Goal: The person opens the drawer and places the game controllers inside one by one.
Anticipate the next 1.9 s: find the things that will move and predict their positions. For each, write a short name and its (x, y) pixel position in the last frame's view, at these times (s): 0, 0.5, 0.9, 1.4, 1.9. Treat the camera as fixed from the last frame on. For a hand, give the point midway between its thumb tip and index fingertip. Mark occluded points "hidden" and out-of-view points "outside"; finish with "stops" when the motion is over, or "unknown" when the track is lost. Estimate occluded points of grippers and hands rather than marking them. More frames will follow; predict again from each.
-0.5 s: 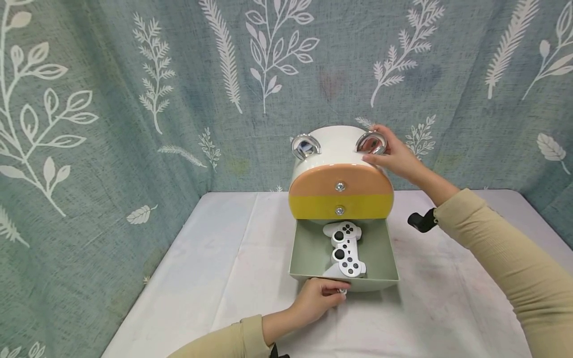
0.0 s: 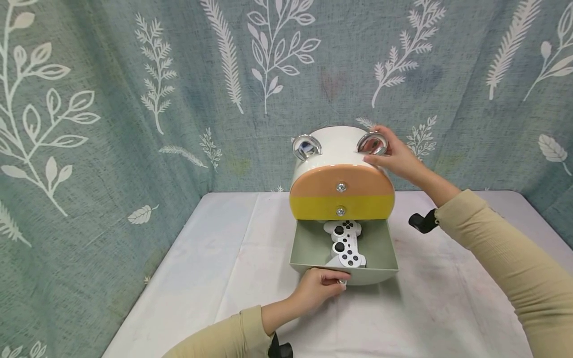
green plastic drawer: (345, 261) (344, 253) (344, 245) (344, 237) (343, 231)
left hand: (338, 282) (336, 269) (336, 258) (336, 244) (336, 239)

